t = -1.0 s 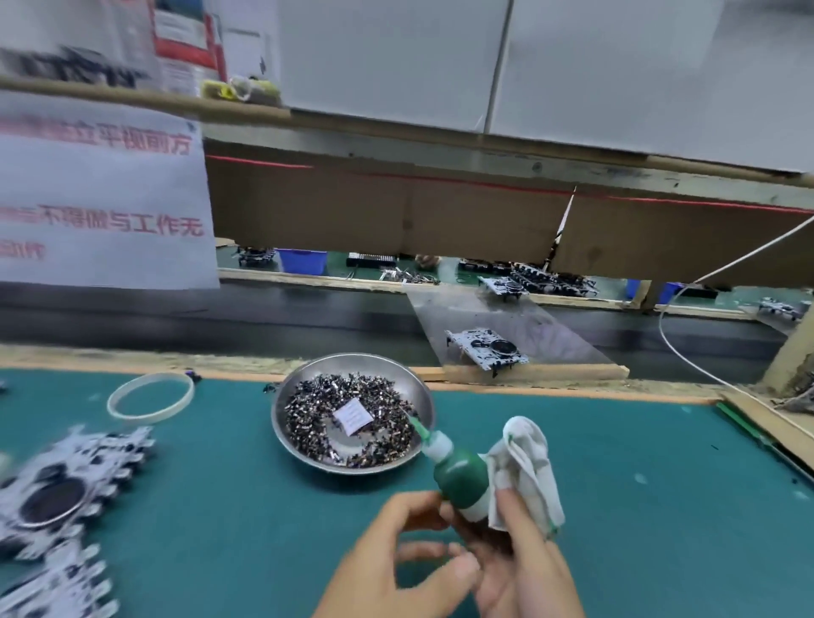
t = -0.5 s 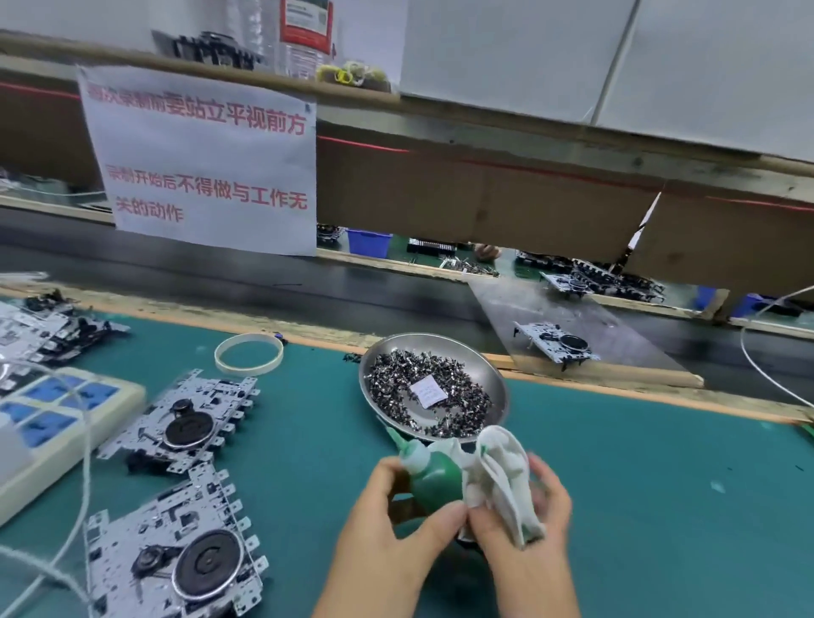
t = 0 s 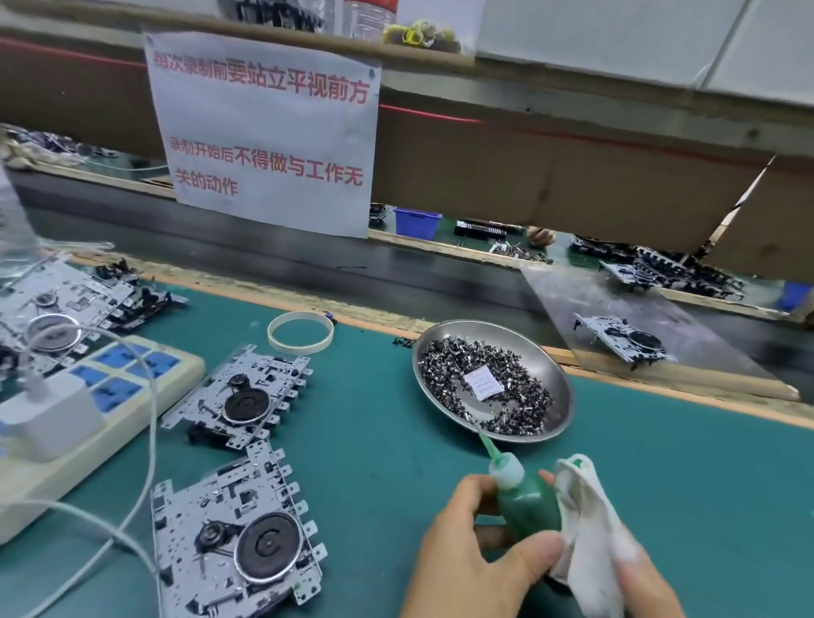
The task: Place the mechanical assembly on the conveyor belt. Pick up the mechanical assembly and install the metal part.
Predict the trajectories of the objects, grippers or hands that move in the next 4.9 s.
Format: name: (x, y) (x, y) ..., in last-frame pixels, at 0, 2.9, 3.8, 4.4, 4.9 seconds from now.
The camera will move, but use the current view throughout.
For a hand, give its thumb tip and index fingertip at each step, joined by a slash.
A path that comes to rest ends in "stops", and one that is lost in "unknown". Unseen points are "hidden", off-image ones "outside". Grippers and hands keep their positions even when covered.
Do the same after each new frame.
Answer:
green squeeze bottle with needle tip: (528, 506) hidden (621, 438) (627, 462) (631, 463)
white cloth with green stains: hidden hidden (613, 472) (621, 499) (635, 495)
metal mechanical assembly with black flywheel: (235, 538) hidden (469, 532) stops

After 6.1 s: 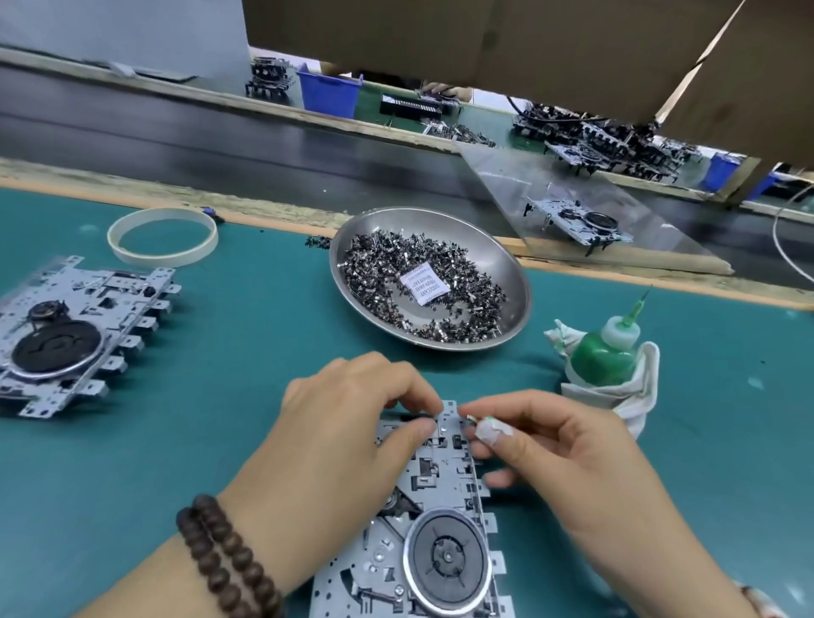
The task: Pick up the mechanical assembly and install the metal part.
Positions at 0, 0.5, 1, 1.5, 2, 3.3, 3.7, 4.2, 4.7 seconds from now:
metal mechanical assembly with black flywheel: (410, 529) (424, 526) (420, 527) (421, 533) (420, 532) (437, 531) (444, 525) (435, 542) (436, 531)
small metal part: (469, 419) (463, 417) (460, 417) (460, 431) (456, 436) (457, 434) hidden hidden hidden
left hand: (451, 412)/(454, 425) (479, 405)/(468, 420) (475, 396)/(469, 393) (451, 393)/(446, 408) (440, 390)/(445, 405) (456, 421)/(452, 437) (447, 437)/(486, 428) (434, 451)/(488, 429) (427, 451)/(473, 449)
right hand: (466, 434)/(454, 417) (484, 443)/(458, 412) (452, 427)/(455, 413) (456, 437)/(453, 418) (452, 445)/(453, 433) (455, 442)/(455, 431) (461, 442)/(455, 409) (454, 433)/(453, 405) (455, 430)/(455, 401)

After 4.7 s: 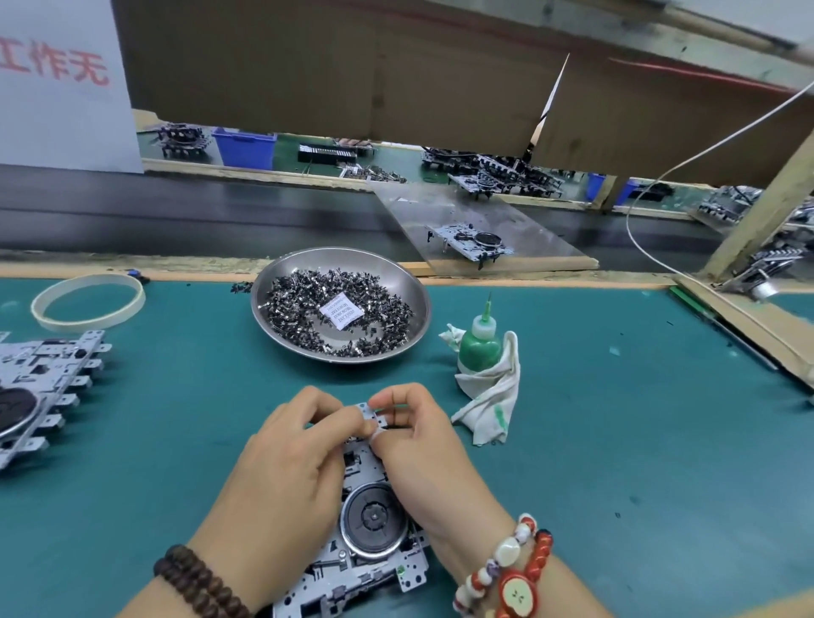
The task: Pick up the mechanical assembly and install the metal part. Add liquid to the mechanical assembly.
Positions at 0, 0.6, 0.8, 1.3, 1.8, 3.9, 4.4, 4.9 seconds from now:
white cloth with green stains: (491, 395) (491, 395) (491, 395) (479, 391) (506, 381) hidden hidden hidden
metal mechanical assembly with black flywheel: (356, 507) (354, 513) (355, 514) (350, 496) (340, 490) hidden hidden hidden
left hand: (338, 442)/(378, 436) (345, 431)/(379, 441) (348, 433)/(386, 444) (341, 418)/(375, 406) (300, 401)/(322, 391) unknown
right hand: (369, 426)/(362, 400) (385, 419)/(388, 392) (513, 391)/(536, 352) (462, 390)/(461, 355) (473, 373)/(473, 391) unknown

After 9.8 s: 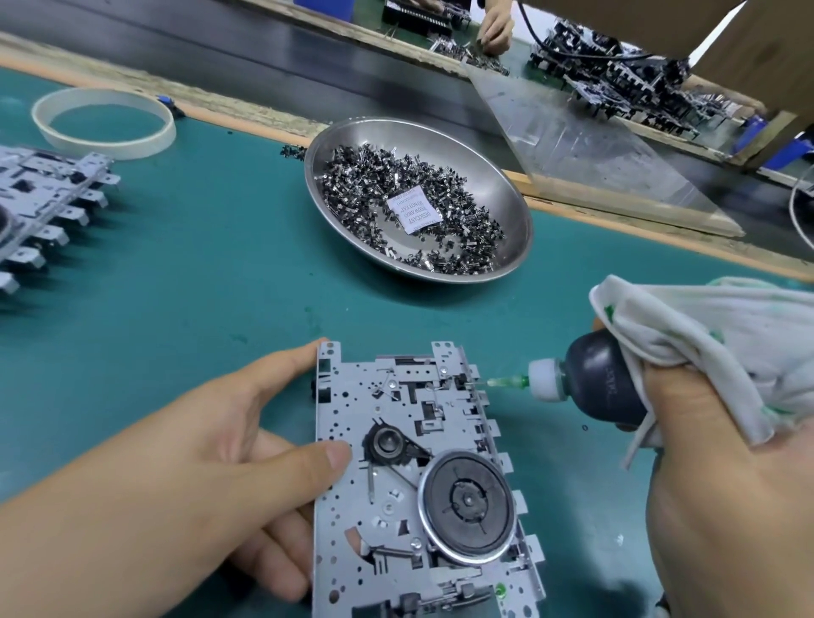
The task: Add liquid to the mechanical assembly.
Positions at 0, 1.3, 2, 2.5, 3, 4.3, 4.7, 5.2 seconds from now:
green squeeze bottle with needle tip: hidden hidden hidden hidden (628, 376) (640, 378) (629, 366) (606, 362)
white cloth with green stains: hidden hidden hidden hidden (716, 350) (767, 331) (760, 335) (714, 329)
metal mechanical assembly with black flywheel: hidden hidden hidden hidden (418, 479) (430, 456) (429, 458) (429, 463)

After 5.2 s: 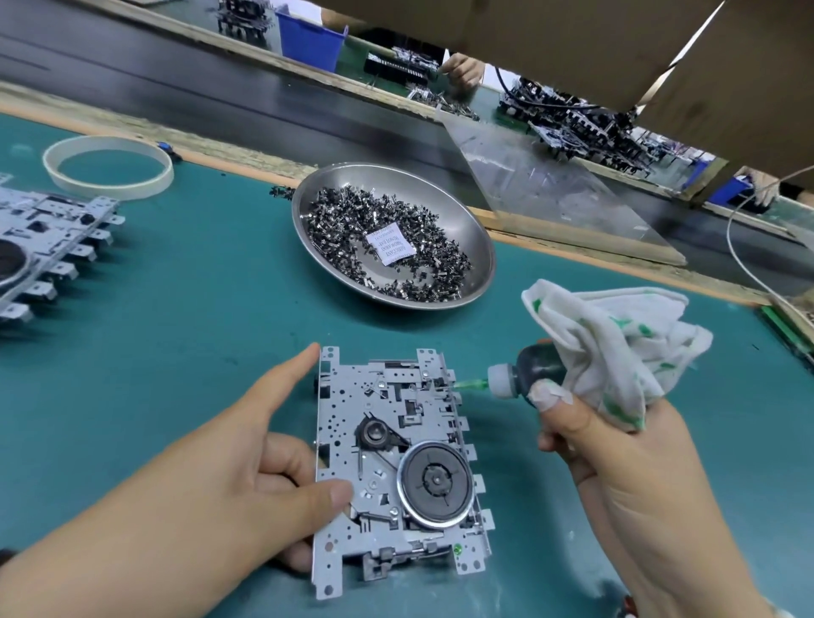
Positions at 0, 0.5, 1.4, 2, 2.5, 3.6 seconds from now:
left hand: (345, 498)/(302, 323) (347, 497)/(299, 324) (367, 484)/(312, 322) (345, 488)/(311, 314) (364, 484)/(315, 317) (351, 487)/(302, 318)
right hand: (506, 415)/(533, 361) (543, 413)/(537, 325) (587, 382)/(566, 342) (577, 381)/(553, 347) (574, 377)/(557, 352) (575, 379)/(555, 355)

